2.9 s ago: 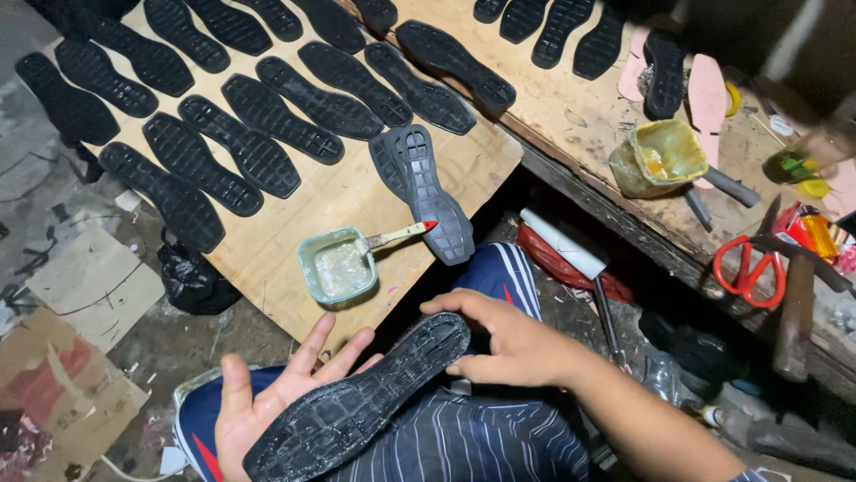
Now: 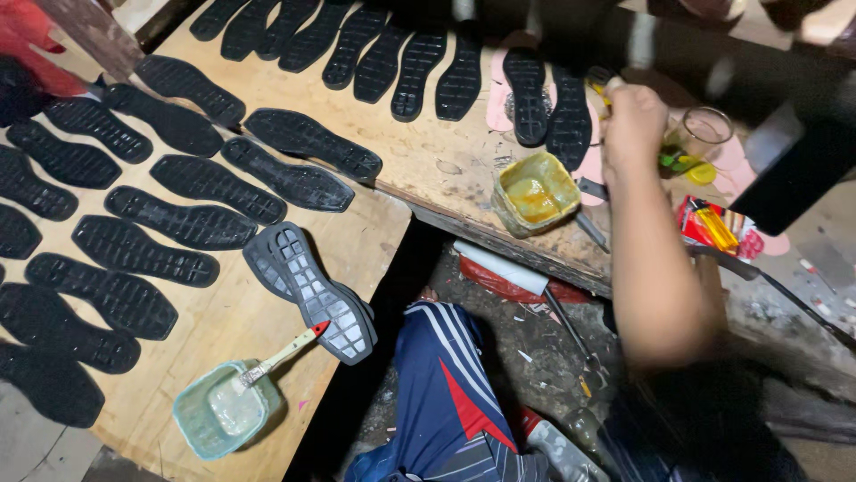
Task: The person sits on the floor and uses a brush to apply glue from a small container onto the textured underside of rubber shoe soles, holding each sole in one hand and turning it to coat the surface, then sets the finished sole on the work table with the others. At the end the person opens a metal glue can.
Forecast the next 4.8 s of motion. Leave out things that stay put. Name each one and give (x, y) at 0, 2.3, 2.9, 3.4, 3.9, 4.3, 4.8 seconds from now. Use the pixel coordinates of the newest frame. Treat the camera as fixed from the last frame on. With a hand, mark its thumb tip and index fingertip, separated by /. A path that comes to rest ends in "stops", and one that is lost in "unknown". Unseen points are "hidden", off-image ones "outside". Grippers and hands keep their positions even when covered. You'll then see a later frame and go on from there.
black rubber shoe sole: (321, 295) (321, 295) (328, 277) outside outside (198, 470) outside
red-tipped glue brush: (281, 356) (281, 356) (281, 356) (281, 356) (287, 351) (297, 353) (308, 357)
small pale green glue container: (227, 408) (227, 408) (227, 408) (227, 408) (227, 408) (249, 418) (253, 427)

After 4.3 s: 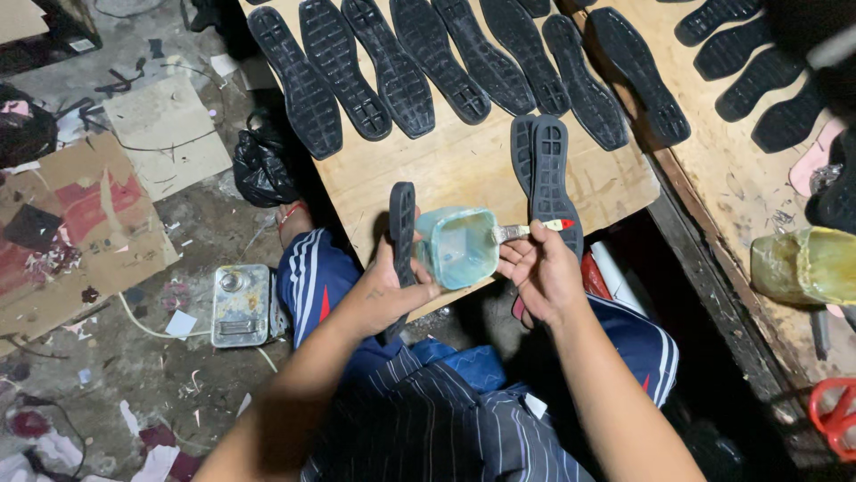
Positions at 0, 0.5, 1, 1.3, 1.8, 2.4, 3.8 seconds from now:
black rubber shoe sole: (400, 254) (396, 267) (396, 274) (395, 274) (405, 270) (381, 263) (423, 358)
red-tipped glue brush: (526, 230) (550, 241) (573, 259) (494, 268) (483, 274) (531, 256) (564, 331)
small pale green glue container: (457, 248) (459, 257) (462, 262) (452, 263) (456, 268) (441, 239) (463, 247)
left hand: (430, 290)/(411, 217) (440, 269)/(415, 244) (443, 278)/(417, 252) (447, 281)/(412, 257) (455, 293)/(422, 264) (421, 252)/(401, 241) (415, 320)/(458, 277)
right hand: (533, 222)/(503, 227) (555, 237)/(542, 235) (555, 263)/(557, 247) (484, 275)/(489, 257) (475, 277)/(478, 268) (544, 252)/(529, 246) (530, 329)/(534, 314)

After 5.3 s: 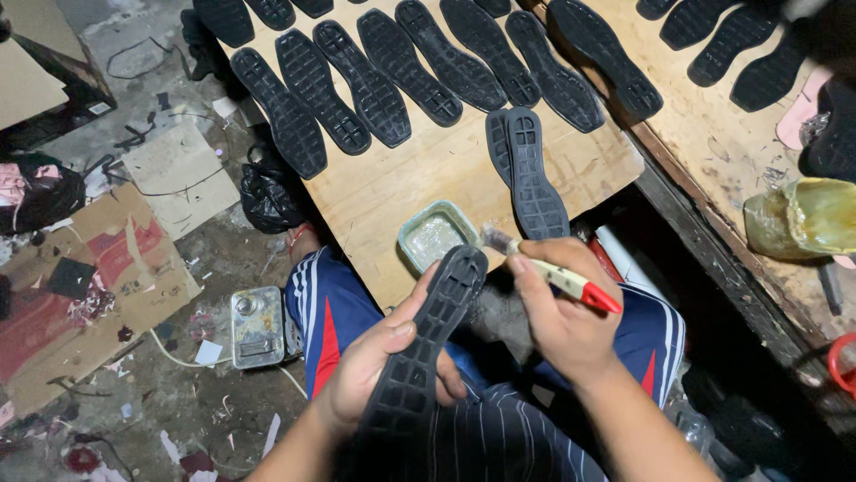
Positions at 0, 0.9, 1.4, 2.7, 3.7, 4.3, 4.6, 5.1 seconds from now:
black rubber shoe sole: (420, 348) (409, 320) (414, 324) (394, 308) (402, 312) (405, 303) (396, 281) (400, 274)
red-tipped glue brush: (551, 273) (531, 302) (509, 317) (442, 227) (513, 306) (490, 324) (514, 313) (494, 344)
left hand: (405, 322)/(443, 271) (373, 331)/(433, 279) (382, 347)/(437, 282) (371, 303)/(367, 253) (360, 326)/(417, 252) (368, 309)/(418, 248) (360, 306)/(416, 251) (364, 308)/(405, 230)
right hand: (517, 272)/(522, 258) (503, 311)/(504, 295) (483, 324)/(480, 309) (436, 247)/(436, 235) (493, 320)/(495, 304) (484, 337)/(481, 323) (504, 327)/(500, 308) (481, 357)/(479, 343)

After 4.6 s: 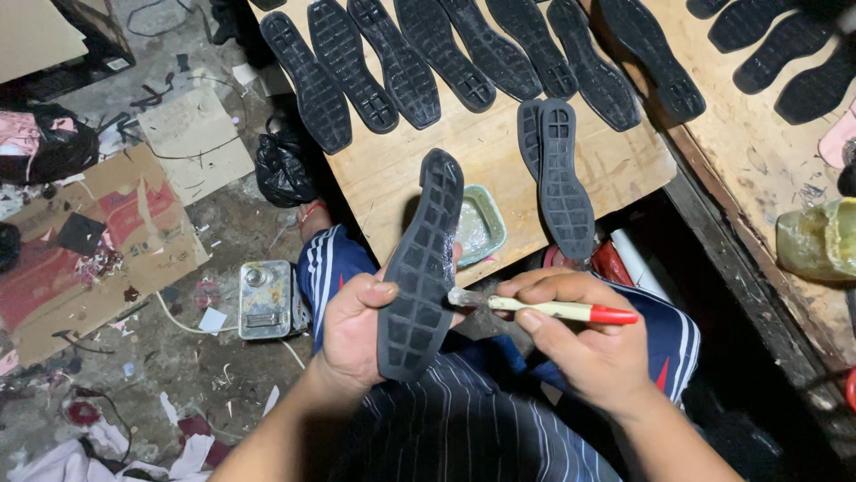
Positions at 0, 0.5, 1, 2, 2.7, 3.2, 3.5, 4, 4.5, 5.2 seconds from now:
black rubber shoe sole: (421, 265) (428, 258) (423, 239) (461, 246) (442, 238) (455, 256) (436, 254) (392, 267) (406, 271) (391, 265)
red-tipped glue brush: (542, 308) (518, 338) (541, 331) (508, 339) (526, 352) (508, 328) (501, 367) (486, 220) (482, 230) (495, 217)
left hand: (384, 287)/(444, 237) (390, 289)/(434, 213) (384, 270)/(426, 188) (419, 236)/(467, 191) (401, 227)/(466, 197) (421, 241)/(461, 193) (400, 237)/(429, 185) (384, 274)/(375, 216) (395, 271)/(382, 220) (388, 285)/(363, 213)
right hand: (530, 321)/(528, 302) (503, 350)/(502, 336) (517, 341)/(518, 325) (497, 358)/(491, 337) (510, 370)/(507, 354) (501, 350)/(492, 331) (494, 378)/(488, 358) (487, 228)/(488, 210) (477, 236)/(479, 230) (501, 226)/(497, 210)

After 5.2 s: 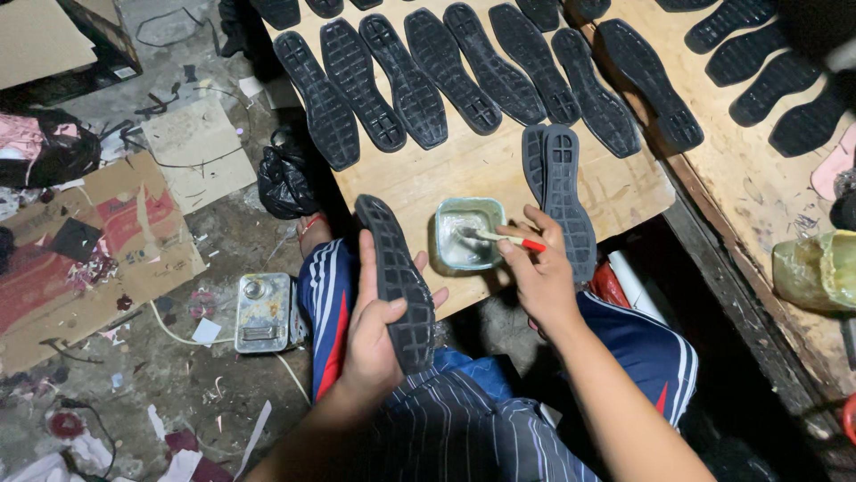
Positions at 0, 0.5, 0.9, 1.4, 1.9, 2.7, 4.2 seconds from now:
black rubber shoe sole: (399, 284) (386, 270) (448, 286) (440, 277) (434, 278) (445, 303) (428, 337)
red-tipped glue brush: (500, 238) (601, 267) (542, 267) (510, 299) (490, 349) (536, 288) (526, 332)
left hand: (396, 304)/(372, 230) (293, 271)/(381, 214) (381, 280)/(445, 224) (387, 280)/(436, 226) (368, 264)/(425, 219) (355, 271)/(453, 235) (344, 293)/(454, 271)
right hand: (505, 247)/(502, 231) (608, 262)/(591, 253) (527, 275)/(526, 255) (486, 308)/(489, 290) (469, 358)/(467, 338) (509, 297)/(509, 276) (504, 330)/(506, 314)

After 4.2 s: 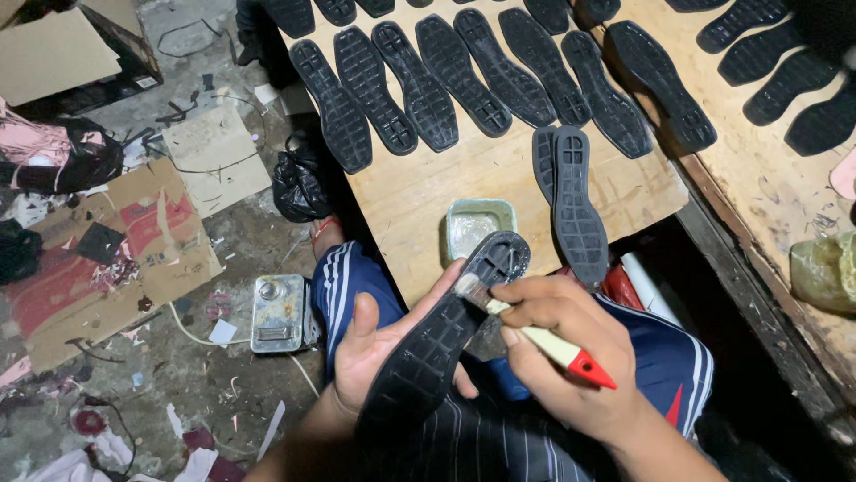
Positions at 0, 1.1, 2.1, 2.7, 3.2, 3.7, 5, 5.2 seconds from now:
black rubber shoe sole: (439, 337) (440, 259) (396, 243) (409, 300) (420, 295) (395, 289) (428, 284) (423, 278)
red-tipped glue brush: (535, 332) (500, 355) (489, 404) (482, 231) (484, 239) (527, 224) (468, 365) (486, 356)
left hand: (356, 293)/(464, 273) (352, 228)/(434, 194) (308, 223)/(381, 172) (372, 276)/(393, 237) (390, 267)/(394, 232) (353, 279)/(376, 226) (351, 243)/(433, 214) (344, 237)/(424, 205)
right hand: (513, 330)/(515, 313) (479, 369)/(476, 349) (472, 403)/(469, 386) (473, 239)/(471, 219) (475, 252)/(474, 241) (521, 237)/(517, 222) (460, 374)/(453, 359) (464, 359)/(461, 345)

